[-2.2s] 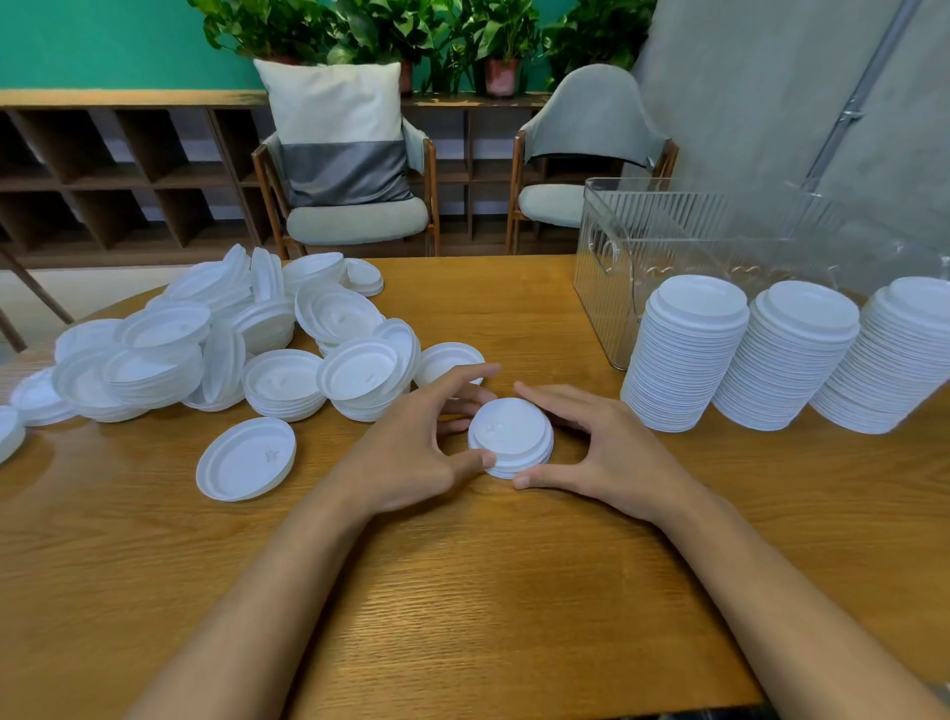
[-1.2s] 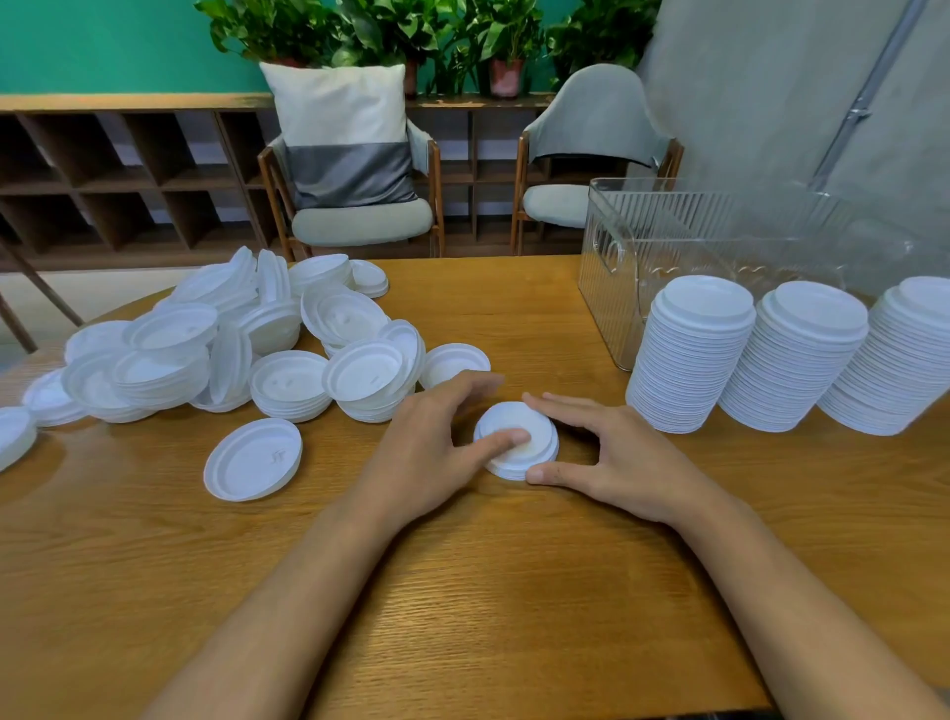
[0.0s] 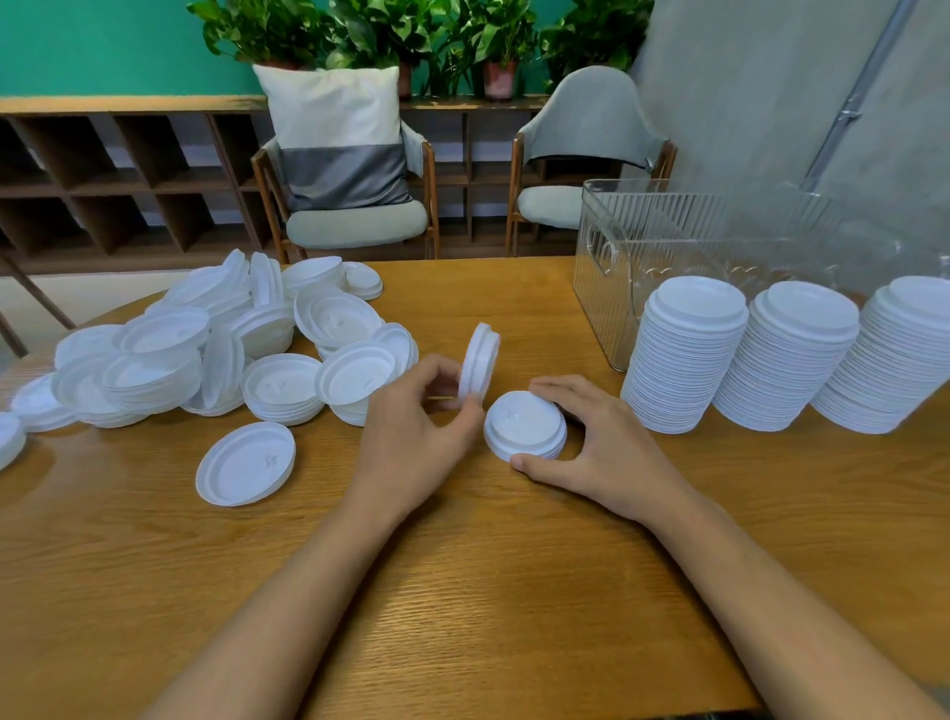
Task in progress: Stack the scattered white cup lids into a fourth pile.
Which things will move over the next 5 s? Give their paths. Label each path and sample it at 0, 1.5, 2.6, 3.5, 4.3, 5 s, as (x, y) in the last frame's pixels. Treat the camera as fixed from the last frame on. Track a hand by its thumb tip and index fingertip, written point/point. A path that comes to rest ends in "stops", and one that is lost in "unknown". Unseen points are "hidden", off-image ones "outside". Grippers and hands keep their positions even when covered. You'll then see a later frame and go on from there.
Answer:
white cup lid: (478, 364) (513, 424) (510, 421) (521, 414) hidden hidden
white cup lid: (356, 373) (356, 373) (388, 353) (485, 379) (508, 393) (512, 416)
left hand: (472, 396)/(470, 389) (521, 463)/(503, 395) (425, 387)/(428, 383) (489, 399)/(481, 379) (471, 398)/(496, 370) (531, 450)/(504, 378)
right hand: (512, 466)/(526, 381) (509, 486)/(518, 377) (508, 465)/(511, 383) (508, 457)/(518, 378) (508, 467)/(525, 347) (507, 477)/(516, 366)

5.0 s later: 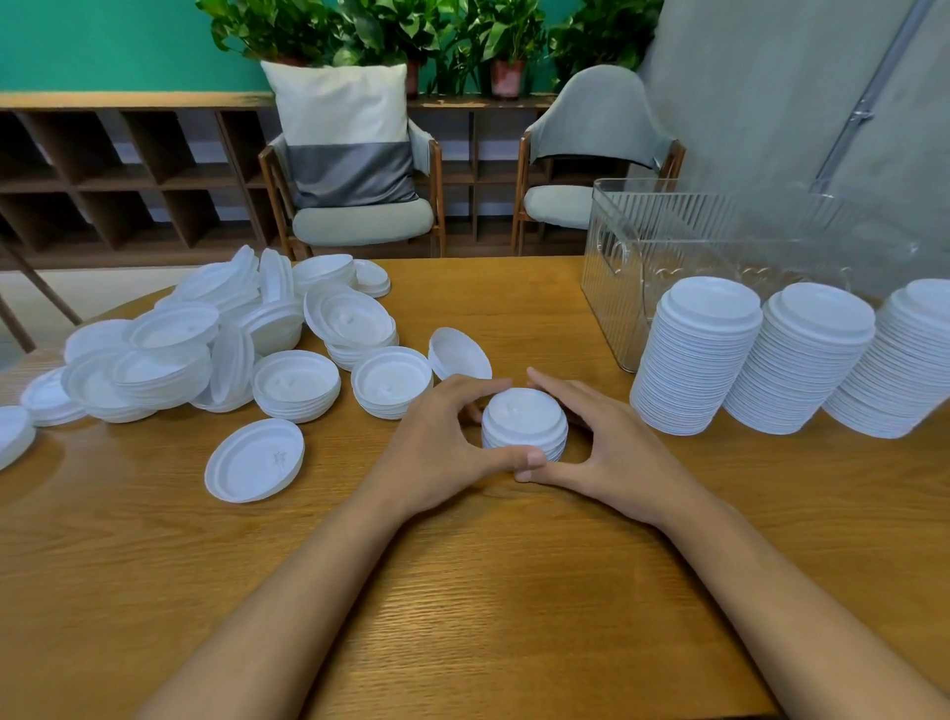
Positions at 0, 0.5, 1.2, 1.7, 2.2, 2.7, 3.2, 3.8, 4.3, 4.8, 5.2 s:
white cup lid: (459, 356) (459, 356) (476, 379) (480, 354) (521, 416) (521, 421) (528, 412) (532, 409) (531, 410) hidden hidden
white cup lid: (392, 376) (392, 376) (392, 376) (392, 376) (392, 376) (392, 376) (393, 379) (438, 375) (465, 366) (504, 395) (511, 418)
left hand: (541, 450)/(514, 377) (534, 453)/(516, 385) (467, 410)/(480, 380) (465, 361)/(455, 335) (514, 404)/(508, 379) (532, 448)/(510, 382) (436, 383)/(429, 368) (449, 406)/(457, 382) (467, 383)/(466, 360) (472, 376)/(469, 359) (542, 437)/(507, 391)
right hand: (517, 476)/(526, 366) (518, 486)/(532, 368) (521, 462)/(532, 378) (521, 462)/(534, 364) (516, 466)/(522, 371) (516, 478)/(526, 368) (517, 460)/(535, 370) (518, 457)/(534, 369) (516, 459)/(532, 372) (513, 465)/(526, 347) (513, 466)/(516, 379)

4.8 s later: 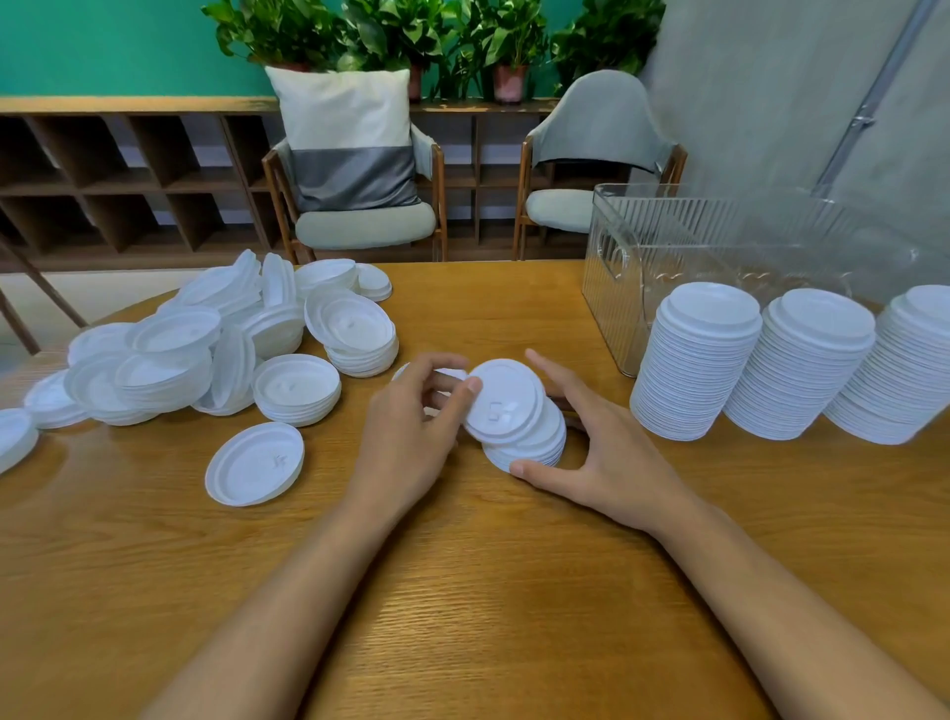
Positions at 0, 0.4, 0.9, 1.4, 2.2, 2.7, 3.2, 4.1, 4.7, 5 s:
white cup lid: (502, 401) (510, 425) (514, 426) (512, 427) (516, 418) (517, 416) hidden hidden hidden hidden
white cup lid: (426, 384) (426, 384) (426, 384) (426, 384) (437, 368) (483, 382) (509, 414) (514, 417) stops
left hand: (471, 381)/(469, 364) (541, 442)/(507, 395) (518, 453)/(507, 366) (511, 438)/(500, 368) (448, 403)/(444, 385) (454, 369)/(459, 345) (488, 404)/(485, 406) (537, 443)/(505, 385) (540, 449)/(504, 390) (540, 450)/(503, 396)
right hand: (512, 470)/(526, 352) (513, 471)/(515, 383) (513, 480)/(523, 362) (512, 481)/(521, 375) (512, 475)/(523, 374) (507, 474)/(516, 381) (506, 474)/(525, 364) stops

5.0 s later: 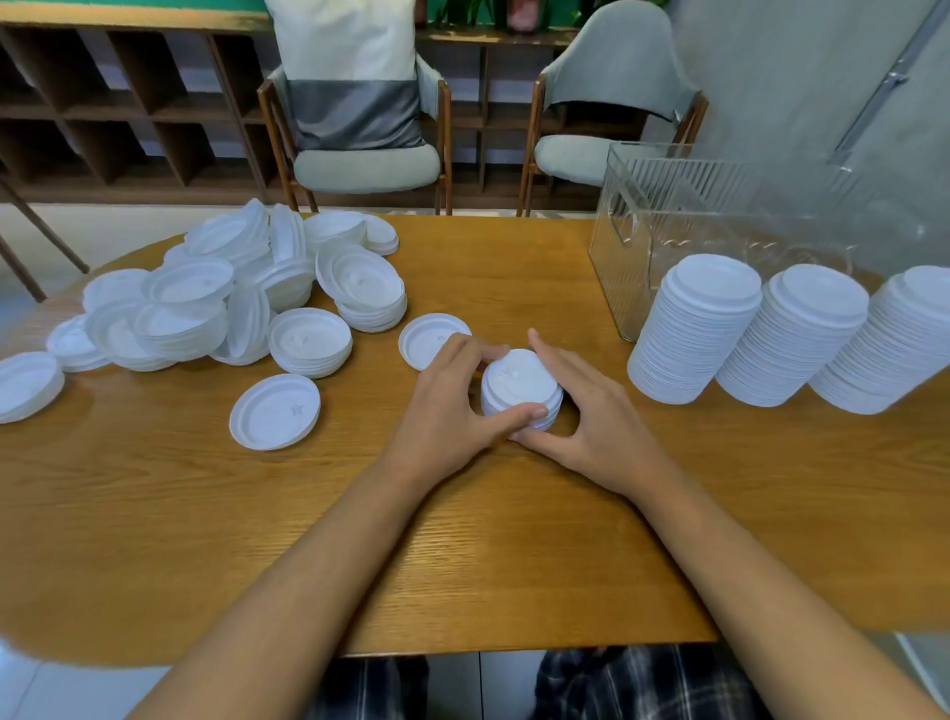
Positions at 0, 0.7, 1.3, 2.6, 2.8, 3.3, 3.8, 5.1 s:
short stack of white cup lids: (521, 401) (522, 402) (504, 390) (479, 383) (477, 384) (475, 384) (476, 384) (386, 401)
white cup lid: (521, 382) (523, 384) (501, 375) hidden hidden hidden hidden hidden
white cup lid: (435, 341) (435, 341) (426, 338) (469, 361) (468, 363) (468, 366) (469, 368) (367, 388)
left hand: (541, 410)/(508, 358) (539, 410)/(507, 359) (421, 379)/(425, 357) (486, 376)/(456, 332) (479, 384)/(458, 319) (484, 383)/(468, 331) (500, 392)/(456, 353) (280, 409)/(277, 411)
right hand: (510, 431)/(531, 332) (510, 434)/(532, 335) (490, 422)/(511, 330) (467, 403)/(479, 327) (469, 406)/(481, 321) (468, 409)/(477, 326) (464, 425)/(481, 328) (368, 418)/(386, 343)

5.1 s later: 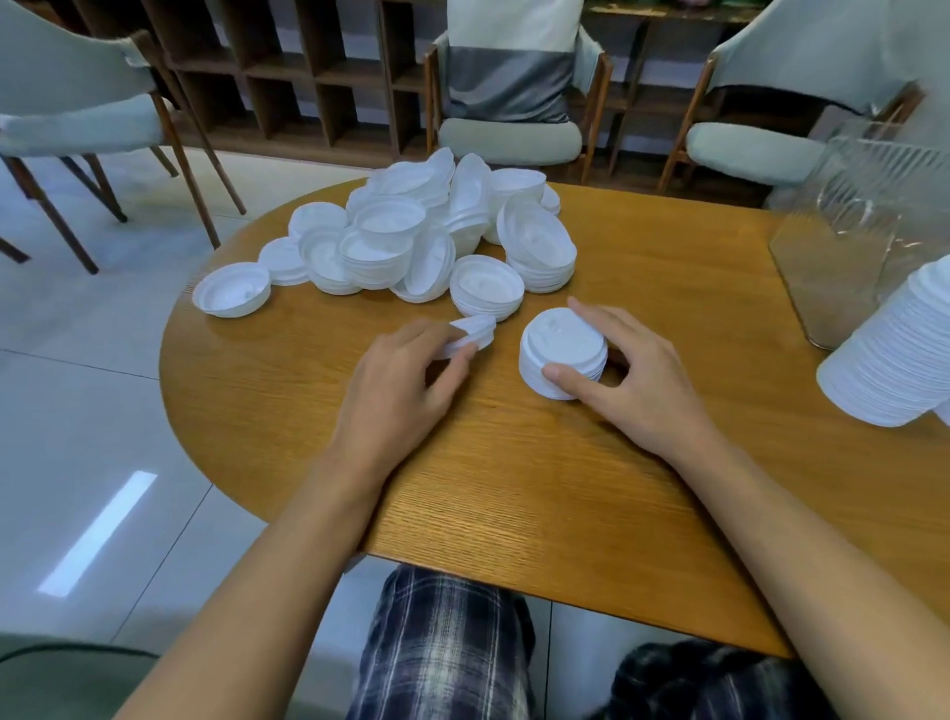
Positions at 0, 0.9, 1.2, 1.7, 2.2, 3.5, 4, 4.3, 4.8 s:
short stack of white cup lids: (563, 358) (574, 361) (573, 358) (571, 357) (584, 351) (600, 349) (589, 361) stops
white cup lid: (465, 336) (562, 319) (569, 327) (572, 335) (584, 333) (606, 333) hidden hidden hidden
white cup lid: (487, 281) (487, 281) (487, 281) (487, 281) (489, 279) (561, 297) (578, 332) (572, 330) (581, 333)
left hand: (468, 345)/(460, 348) (570, 335)/(545, 291) (583, 351)/(553, 302) (585, 363)/(558, 307) (495, 317)/(497, 282) (525, 310)/(531, 261) (571, 358)/(573, 287) (590, 353)/(563, 291) (602, 360)/(572, 299)
right hand: (548, 370)/(567, 302) (556, 369)/(587, 284) (559, 373)/(584, 285) (556, 387)/(579, 291) (568, 379)/(594, 292) (577, 369)/(613, 270) (572, 379)/(580, 305) (569, 380)/(588, 290) (569, 382)/(591, 286)

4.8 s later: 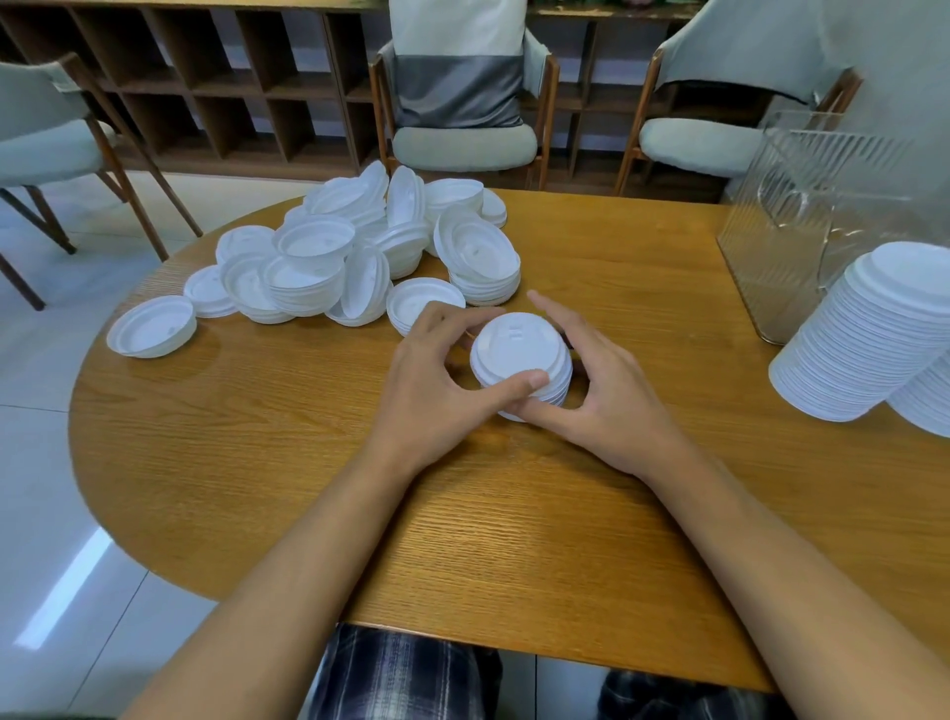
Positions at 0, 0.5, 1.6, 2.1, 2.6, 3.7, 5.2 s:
short stack of white cup lids: (524, 380) (525, 378) (531, 372) (532, 372) (536, 370) (523, 380) (544, 361)
white cup lid: (520, 350) (526, 350) (531, 350) (532, 350) (544, 348) hidden hidden
white cup lid: (426, 304) (426, 304) (424, 303) (452, 303) (493, 317) (523, 350) (546, 338)
left hand: (540, 378)/(507, 315) (539, 376)/(510, 316) (427, 354)/(443, 326) (451, 335)/(443, 311) (485, 336)/(468, 281) (551, 378)/(510, 323) (439, 357)/(451, 334)
right hand: (509, 403)/(526, 300) (507, 409)/(530, 295) (513, 402)/(535, 306) (511, 399)/(536, 306) (513, 390)/(542, 280) (506, 405)/(521, 309) (521, 385)/(552, 293)

